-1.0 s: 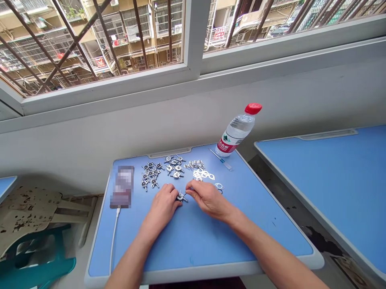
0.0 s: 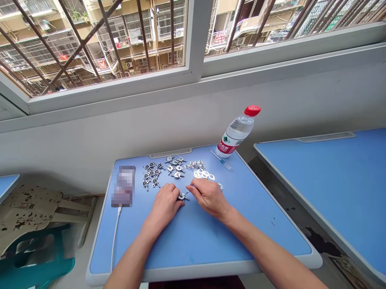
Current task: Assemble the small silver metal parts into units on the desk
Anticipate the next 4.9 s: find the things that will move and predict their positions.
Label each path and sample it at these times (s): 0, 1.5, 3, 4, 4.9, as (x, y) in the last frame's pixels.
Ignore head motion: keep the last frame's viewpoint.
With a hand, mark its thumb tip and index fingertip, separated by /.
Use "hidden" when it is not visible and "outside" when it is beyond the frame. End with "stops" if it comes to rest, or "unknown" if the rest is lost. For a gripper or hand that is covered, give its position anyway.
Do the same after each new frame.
right hand: (188, 185)/(194, 193) (191, 189)/(186, 193) (188, 188)/(187, 193) (187, 187)/(192, 195) (191, 190)/(184, 189)

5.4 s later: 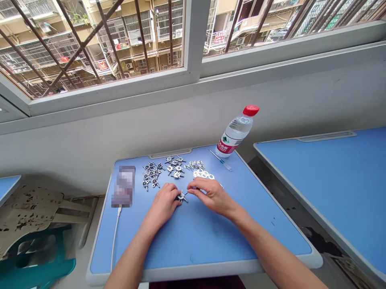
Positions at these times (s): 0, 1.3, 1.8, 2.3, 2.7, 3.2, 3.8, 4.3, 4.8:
left hand: (179, 201)/(183, 198) (185, 205)/(185, 201) stops
right hand: (189, 188)/(188, 194) (188, 190)/(187, 196) (188, 192)/(187, 196) (186, 194)/(185, 199) (189, 190)/(188, 196) (188, 192)/(187, 197) (188, 191)/(187, 197) (186, 194)/(186, 200) (184, 193)/(184, 201)

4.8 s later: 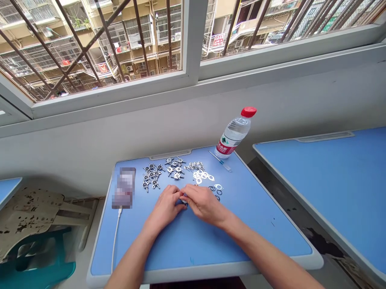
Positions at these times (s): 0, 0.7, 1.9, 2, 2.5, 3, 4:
left hand: (186, 206)/(184, 205) (186, 205)/(184, 200) (187, 204)/(185, 199) (187, 203)/(185, 199) (186, 203)/(185, 197) stops
right hand: (184, 194)/(184, 202) (185, 192)/(185, 198) (184, 191)/(185, 196) (184, 191)/(185, 197) (182, 191)/(184, 196) (186, 186)/(186, 191) (189, 185)/(189, 189)

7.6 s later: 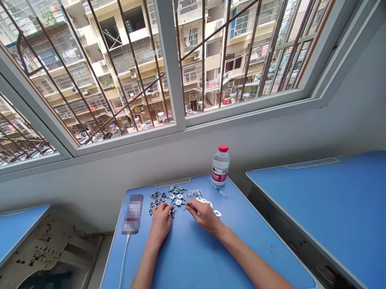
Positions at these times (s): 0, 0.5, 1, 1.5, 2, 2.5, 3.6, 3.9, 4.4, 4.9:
silver metal unit with stems and oval plate: (171, 212) (171, 211) (171, 211) (172, 211) (164, 196) (167, 195) (167, 195) (167, 195) hidden hidden
small thin screwdriver: (186, 208) (188, 206) (188, 207) (190, 205) (191, 203) (192, 203) (191, 205) (192, 204) (196, 198) (198, 196)
dark metal ring body with stems: hidden hidden hidden hidden hidden hidden hidden (166, 215) (173, 222) (181, 227)
left hand: (166, 215)/(174, 207) (164, 196)/(166, 191) (161, 209)/(163, 204) (175, 215)/(173, 210) (166, 199)/(165, 195) (158, 214)/(156, 200) (162, 218)/(165, 214) (167, 219)/(173, 216) (175, 226)/(175, 219) (186, 232)/(187, 220)
right hand: (188, 207)/(186, 209) (189, 204)/(188, 208) (189, 206)/(187, 208) (190, 204)/(189, 206) (191, 202)/(190, 204) (192, 202)/(191, 204) (191, 203)/(190, 205) (193, 202)/(191, 204) (197, 197)/(196, 199) (198, 196)/(197, 198)

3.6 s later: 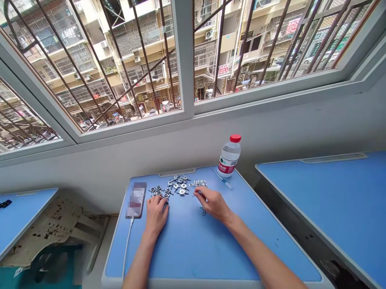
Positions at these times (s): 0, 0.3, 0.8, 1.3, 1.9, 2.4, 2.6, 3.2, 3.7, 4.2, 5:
small thin screwdriver: (195, 194) (196, 193) (201, 188) (203, 187) (214, 195) hidden hidden hidden hidden hidden hidden
dark metal ring body with stems: hidden (169, 203) (176, 210) (184, 215) stops
small silver insert: hidden hidden hidden hidden hidden hidden hidden (209, 186) (186, 209) (185, 213) (184, 212)
left hand: (165, 205)/(168, 202) (170, 207)/(176, 204) (177, 214)/(178, 207) (189, 220)/(191, 208) (183, 217)/(185, 208) (185, 215)/(186, 209) (185, 215)/(187, 209) (184, 215)/(188, 211) (183, 214)/(185, 213) stops
right hand: (196, 193)/(194, 195) (197, 192)/(195, 194) (202, 187)/(201, 189) (203, 186)/(202, 188) (214, 179)/(214, 188) (217, 180)/(216, 183) (211, 184)/(208, 185) (213, 186)/(211, 190) (192, 211)/(191, 214) (188, 216)/(188, 219) (220, 200)/(219, 202)

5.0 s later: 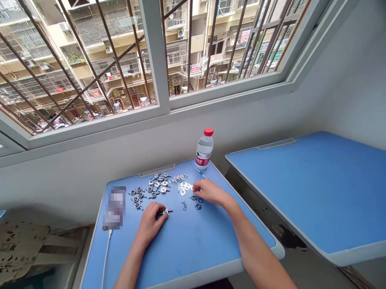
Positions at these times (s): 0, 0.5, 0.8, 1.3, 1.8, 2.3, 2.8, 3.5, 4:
thin black ring gasket: (194, 197) (194, 197) (194, 197) (194, 197) (194, 197) (194, 195) (188, 193) (173, 203) (175, 204)
left hand: (166, 213)/(166, 212) (165, 213)/(166, 211) (165, 213)/(166, 212) (165, 213)/(166, 212) (165, 213)/(166, 212) (165, 213)/(166, 212) (165, 213)/(166, 213) (168, 205)/(170, 207) (172, 203)/(171, 209)
right hand: (198, 193)/(197, 195) (198, 198)/(194, 199) (199, 198)/(197, 199) (198, 199)/(195, 200) (197, 196)/(198, 199) (198, 194)/(198, 198) (190, 192)/(190, 194) (174, 203)/(176, 204) (176, 203)/(177, 205)

